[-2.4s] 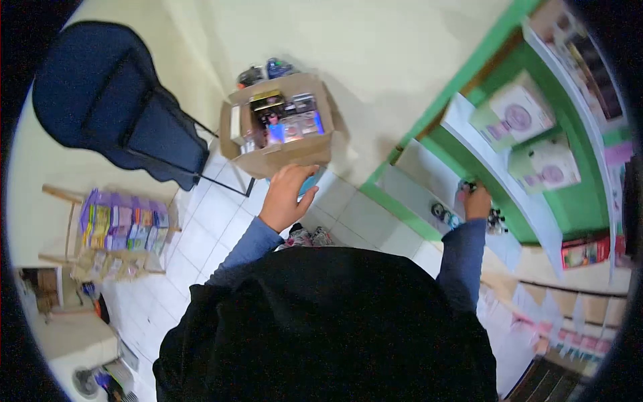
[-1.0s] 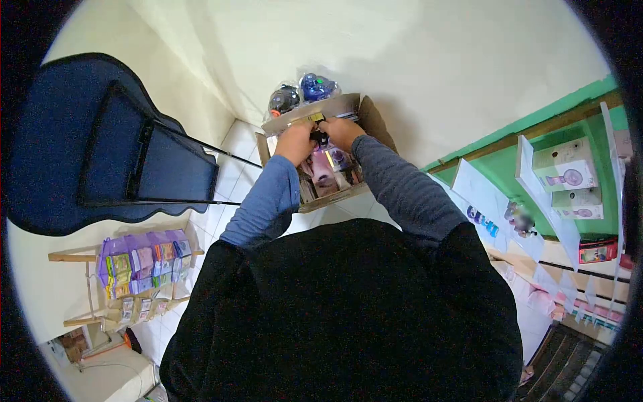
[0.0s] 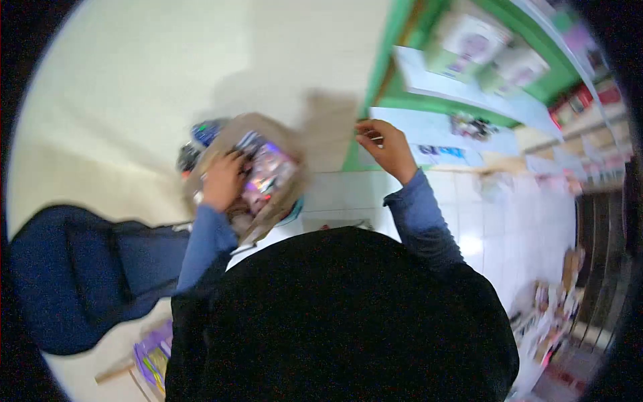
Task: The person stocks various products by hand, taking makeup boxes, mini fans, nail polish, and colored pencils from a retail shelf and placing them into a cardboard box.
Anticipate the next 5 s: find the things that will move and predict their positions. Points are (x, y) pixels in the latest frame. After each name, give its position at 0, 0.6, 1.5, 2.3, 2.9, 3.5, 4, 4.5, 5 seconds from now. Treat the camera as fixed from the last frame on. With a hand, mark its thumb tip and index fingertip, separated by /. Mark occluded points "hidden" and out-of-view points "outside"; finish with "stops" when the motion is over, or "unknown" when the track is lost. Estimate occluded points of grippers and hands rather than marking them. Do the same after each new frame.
lilac nail polish with white cap: hidden (459, 123) (382, 154) hidden hidden hidden hidden hidden hidden
left hand: (240, 175)/(243, 157) (330, 185)/(332, 164) (389, 164)/(381, 148) (231, 185)/(229, 175) (230, 187)/(231, 188) (229, 185)/(229, 179) (257, 174)/(244, 164) (376, 176)/(369, 163) (427, 168)/(423, 147)
right hand: (360, 138)/(361, 128) (460, 131)/(464, 124) (453, 122)/(456, 110) (338, 147)/(339, 137) (240, 173)/(240, 170) (240, 178)/(236, 171) (344, 130)/(343, 122) (473, 133)/(475, 126) (440, 154)/(441, 144)

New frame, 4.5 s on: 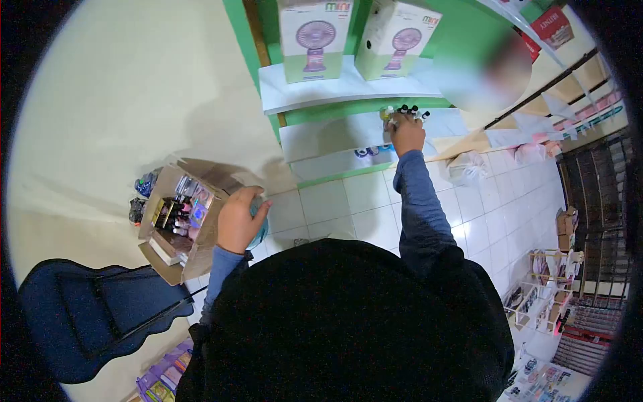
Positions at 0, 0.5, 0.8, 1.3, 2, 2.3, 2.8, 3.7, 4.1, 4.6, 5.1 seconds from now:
pink nail polish with white cap: hidden (342, 159) (326, 170) (229, 192) (172, 218) hidden hidden hidden hidden hidden hidden
yellow nail polish with white cap: (386, 115) (386, 115) (386, 115) (387, 113) (192, 195) (184, 202) hidden hidden hidden hidden hidden
light nail polish with black cap: hidden hidden hidden hidden hidden hidden hidden hidden (408, 122) (354, 156) (316, 175)
left hand: (267, 203)/(259, 192) (327, 181)/(317, 161) (333, 181)/(324, 164) (236, 196)/(223, 187) (180, 222)/(174, 216) (181, 217)/(182, 212) (179, 216)/(179, 213) (223, 202)/(215, 195) (291, 195)/(282, 186) (341, 177)/(334, 154) (324, 183)/(316, 168)
right hand: (395, 125)/(396, 117) (342, 161)/(346, 150) (334, 174)/(333, 162) (392, 114)/(391, 104) (192, 196)/(190, 186) (184, 203)/(184, 201) (188, 206)/(188, 203) (349, 134)/(354, 122) (408, 126)/(410, 117) (353, 161)/(357, 149) (403, 130)/(410, 117)

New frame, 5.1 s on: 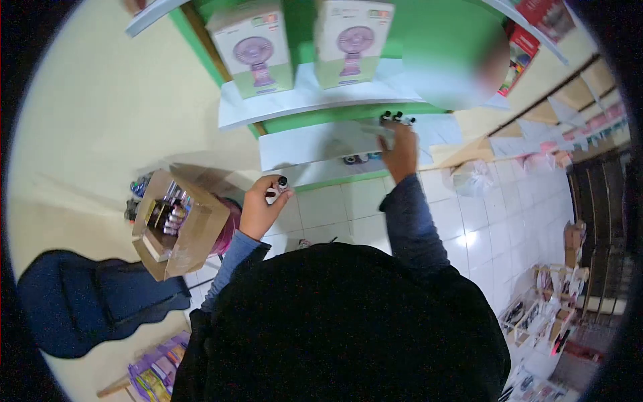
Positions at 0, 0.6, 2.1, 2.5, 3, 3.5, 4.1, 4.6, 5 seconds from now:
light nail polish with black cap: (280, 186) (185, 209) hidden hidden hidden hidden hidden hidden hidden
dark nail polish with black cap: (386, 118) (386, 118) (386, 118) (386, 118) (386, 118) (387, 120) (326, 159) (284, 200) (249, 202)
left hand: (288, 194)/(281, 179) (195, 211)/(183, 203) (166, 235)/(167, 232) (166, 235)/(166, 232) (168, 230)/(161, 224) (243, 216)/(237, 205) (286, 204)/(275, 178) (291, 208)/(285, 193) (253, 209)/(244, 197)
right hand: (381, 138)/(388, 124) (392, 135)/(399, 129) (176, 226)/(173, 223) (172, 226)/(169, 222) (205, 177)/(206, 171) (385, 124)/(387, 112) (324, 163)/(326, 149) (328, 168)/(329, 152) (402, 118)/(403, 110)

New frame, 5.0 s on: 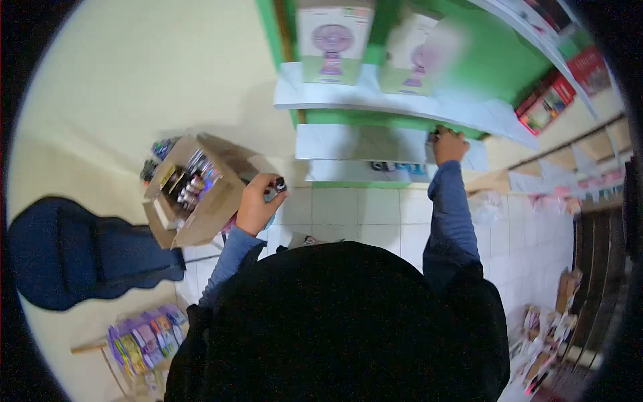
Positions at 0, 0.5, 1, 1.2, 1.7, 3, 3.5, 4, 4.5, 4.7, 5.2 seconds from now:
dark nail polish with black cap: (278, 186) (189, 183) (196, 188) hidden hidden hidden hidden hidden hidden hidden hidden
dark nail polish with black cap: (435, 136) (335, 164) (189, 181) (197, 184) hidden hidden hidden hidden hidden hidden hidden
clear nail polish with black cap: (444, 143) (444, 143) (444, 143) (444, 143) (444, 143) (445, 143) (418, 145) (203, 161) hidden hidden hidden
left hand: (284, 194)/(278, 180) (191, 189)/(181, 178) (191, 197)/(187, 184) (194, 198)/(190, 185) (193, 196)/(188, 184) (248, 175)/(243, 161) (212, 191)/(204, 180) (165, 210)/(158, 203) (171, 209)/(165, 199) (172, 208)/(167, 198) (182, 204)/(177, 191)
right hand: (438, 137)/(441, 129) (333, 167)/(335, 157) (186, 180)/(184, 176) (198, 183)/(194, 180) (199, 188)/(199, 182) (438, 144)/(447, 130) (407, 147)/(410, 138) (190, 170)/(191, 163) (193, 166)/(197, 166) (195, 167)/(197, 166) (205, 145)/(210, 139)

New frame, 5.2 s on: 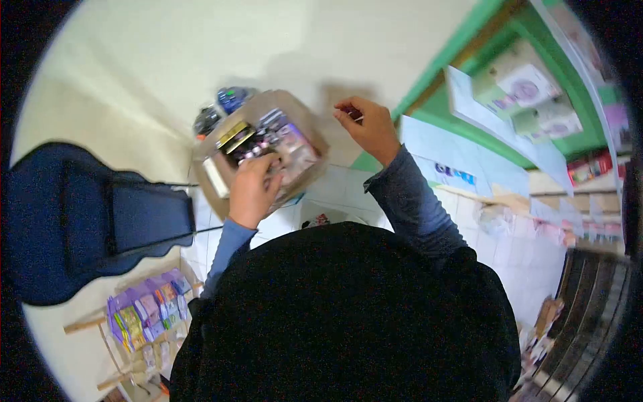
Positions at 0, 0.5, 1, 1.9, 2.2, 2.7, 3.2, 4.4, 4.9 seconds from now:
round purple jar: (443, 170) (443, 170) (443, 170) (437, 170) (435, 170) (372, 182) (290, 136) stops
left hand: (281, 176)/(275, 158) (393, 208)/(395, 192) (398, 217)/(397, 199) (391, 221)/(388, 204) (380, 224)/(376, 208) (347, 183)/(331, 164) (291, 142)/(280, 127) (279, 125)/(282, 119) (283, 128)/(284, 125)
right hand: (338, 112)/(340, 107) (434, 188)/(439, 180) (441, 176)/(449, 167) (432, 164)/(433, 159) (429, 175)/(432, 166) (373, 192)/(369, 171) (301, 149)/(296, 117) (343, 155)/(350, 129) (358, 159)/(368, 135)

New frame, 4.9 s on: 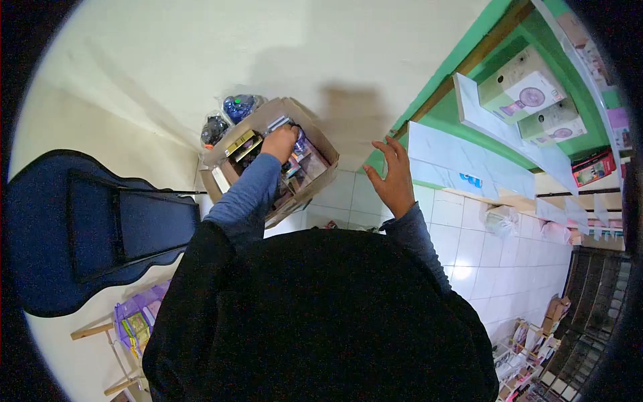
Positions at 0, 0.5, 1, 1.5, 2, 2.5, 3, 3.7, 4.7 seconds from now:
round blue jar: (471, 181) (471, 181) (472, 183) hidden hidden hidden hidden (312, 143) (293, 138)
left hand: (291, 136)/(292, 133) (335, 139)/(327, 129) (411, 204)/(411, 194) (412, 203)/(412, 193) (428, 199)/(429, 187) (417, 205)/(418, 193) (394, 213)/(388, 203) (275, 184)/(267, 175) (275, 188)/(269, 178)
right hand: (368, 168)/(377, 144) (431, 196)/(433, 192) (469, 186)/(483, 185) (469, 177)/(474, 172) (468, 173)/(472, 167) (456, 167)/(459, 160) (449, 172)/(454, 162) (316, 158)/(301, 132) (292, 148)/(279, 132)

